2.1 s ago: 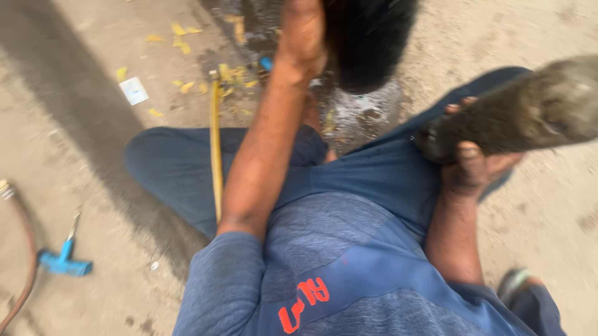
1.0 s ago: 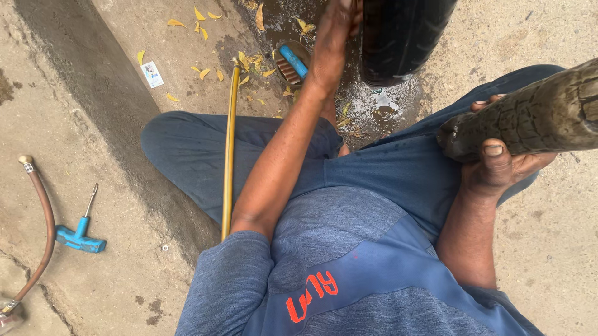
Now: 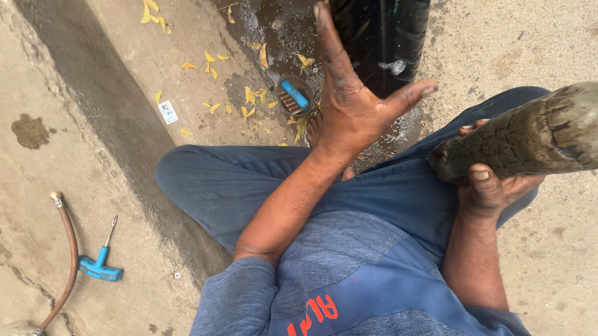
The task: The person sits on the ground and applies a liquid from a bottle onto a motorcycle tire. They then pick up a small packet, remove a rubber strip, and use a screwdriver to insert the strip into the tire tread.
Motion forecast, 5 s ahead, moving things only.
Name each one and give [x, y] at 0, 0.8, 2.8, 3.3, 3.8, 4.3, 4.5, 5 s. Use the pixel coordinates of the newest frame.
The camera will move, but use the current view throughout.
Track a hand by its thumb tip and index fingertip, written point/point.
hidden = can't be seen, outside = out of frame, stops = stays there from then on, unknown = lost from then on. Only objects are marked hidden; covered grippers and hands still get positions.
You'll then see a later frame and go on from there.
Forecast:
dirty plastic bottle: [523, 138] [519, 128] outside [160, 153] [79, 147] [151, 167] [141, 179] [138, 190]
dark bottle cap: hidden hidden hidden hidden hidden [62, 158] [36, 172] [28, 191]
left hand: [429, 91]/[322, 15] [282, 61]/[292, 31] outside [109, 108]/[113, 100] outside [57, 170]/[64, 155] [39, 186]/[26, 171] [32, 205]/[12, 186]
right hand: [481, 163]/[530, 122] [476, 159]/[528, 115] [333, 210]/[339, 179] [338, 224]/[340, 196] [339, 222]/[338, 196] [375, 178]/[401, 139] [373, 176]/[403, 136] [369, 177]/[397, 140]

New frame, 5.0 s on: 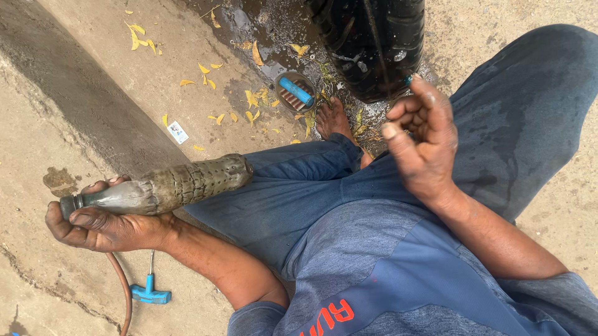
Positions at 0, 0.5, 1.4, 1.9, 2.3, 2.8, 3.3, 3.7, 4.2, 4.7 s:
dirty plastic bottle: [163, 189] [199, 213] [268, 217] [265, 220] [247, 235] [245, 241] [250, 237] [235, 228] [241, 224] [249, 222]
dark bottle cap: [68, 207] [135, 210] [264, 221] [260, 225] [248, 239] [223, 231] [231, 224] [214, 224] [205, 230] [208, 232]
left hand: [75, 220]/[54, 206] [145, 233]/[122, 203] [286, 234]/[258, 203] [285, 229]/[257, 198] [275, 246]/[242, 221] [223, 249]/[227, 208] [228, 242]/[240, 206] [214, 242]/[220, 203] [201, 252]/[208, 211] [202, 253]/[210, 215]
right hand: [385, 129]/[408, 83] [379, 148]/[371, 107] [290, 241]/[271, 159] [291, 239]/[272, 161] [290, 238]/[268, 166] [283, 229]/[275, 212] [293, 201]/[279, 207] [310, 185]/[295, 169] [374, 112]/[370, 95] [371, 90]/[372, 67]

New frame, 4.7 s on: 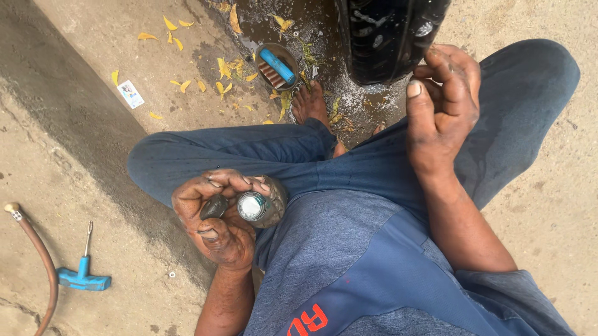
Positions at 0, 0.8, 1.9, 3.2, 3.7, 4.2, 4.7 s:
dirty plastic bottle: [263, 203] [265, 204] [194, 264] outside [174, 251] outside outside
dark bottle cap: [214, 207] [210, 207] [245, 175] [264, 221] [116, 246] hidden hidden
left hand: [209, 232]/[214, 188] [200, 231]/[211, 185] [248, 193]/[255, 160] [255, 240]/[260, 204] [121, 274]/[109, 227] outside outside
right hand: [417, 84]/[426, 59] [414, 90]/[417, 81] [299, 183]/[293, 174] [338, 162]/[336, 155] [313, 180]/[306, 165] [335, 173]/[330, 155] [452, 74]/outside

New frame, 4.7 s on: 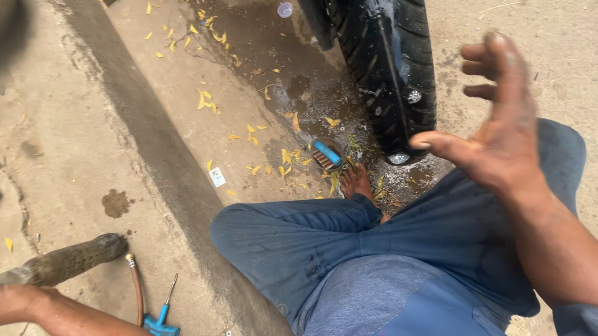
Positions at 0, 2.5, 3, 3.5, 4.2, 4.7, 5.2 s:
dirty plastic bottle: [64, 263] [62, 277] [80, 232] stops
blue T-handle spiral reamer: [326, 152] [326, 152] [326, 152] [270, 124] [339, 168] [320, 187] [328, 194]
packet of rubber repair strips: [321, 160] [321, 160] [321, 160] [321, 160] [293, 140] hidden hidden
left hand: outside [128, 229]/[121, 225] [307, 148]/[312, 137] [278, 132]/[270, 123] [297, 153]/[293, 141] [312, 147]/[308, 147] [283, 171]/[277, 172]

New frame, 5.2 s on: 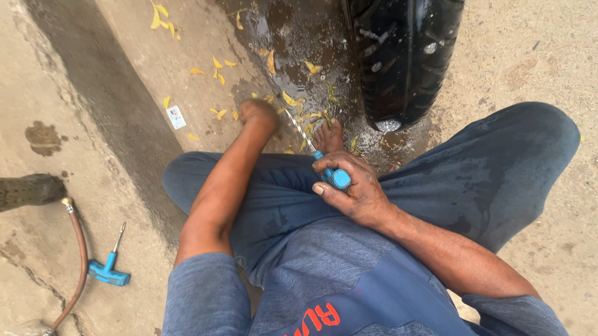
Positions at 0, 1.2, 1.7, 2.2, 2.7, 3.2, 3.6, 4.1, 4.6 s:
blue T-handle spiral reamer: [325, 166] [326, 177] [286, 197] [100, 233] [92, 258] stops
packet of rubber repair strips: hidden [263, 124] [289, 126] [307, 125] [270, 132] [229, 113] [224, 110] [232, 112] [245, 113]
small round brown container: hidden [221, 144] [250, 186] [253, 180] [253, 180] [271, 127] [257, 129] hidden hidden
left hand: [268, 123]/[261, 123] [249, 127]/[245, 123] [271, 118]/[270, 119] [275, 127]/[276, 126] [245, 136]/[243, 130] [205, 135]/[209, 127] [203, 135]/[206, 128] [219, 146]/[213, 134] [258, 151]/[239, 135]
right hand: [316, 189]/[318, 168] [321, 191]/[322, 174] [290, 204]/[282, 184] [141, 278]/[115, 238] [295, 159]/[301, 147] [284, 141]/[282, 132] [273, 157]/[263, 140] [243, 130]/[250, 108] [249, 132]/[242, 109]

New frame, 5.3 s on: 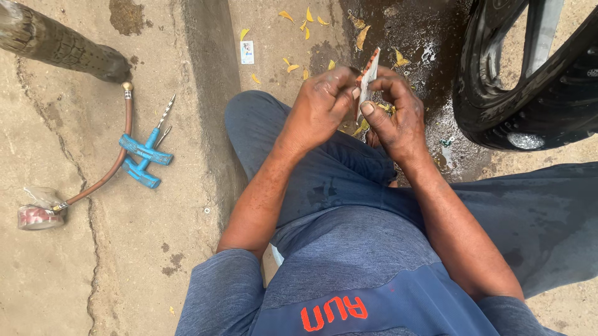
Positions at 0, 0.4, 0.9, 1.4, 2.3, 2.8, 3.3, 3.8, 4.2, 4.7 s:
packet of rubber repair strips: [368, 81] [381, 89] [377, 195] [365, 159] [379, 153] [386, 149] [394, 188] [399, 195] [399, 199] [405, 191]
left hand: [355, 91]/[352, 89] [365, 112]/[361, 105] [384, 174]/[380, 172] [359, 153]/[360, 155] [383, 141]/[385, 141] [383, 148]/[382, 146] [389, 168]/[390, 164] [398, 173]/[397, 171] [400, 175]/[397, 177] [401, 170]/[401, 163]
right hand: [362, 107]/[371, 90] [375, 108]/[376, 100] [388, 172]/[384, 174] [375, 162]/[371, 167] [411, 166]/[408, 168] [403, 158]/[402, 172] [406, 164]/[402, 171] [408, 178]/[413, 157] [410, 185]/[411, 163] [413, 175]/[423, 153]

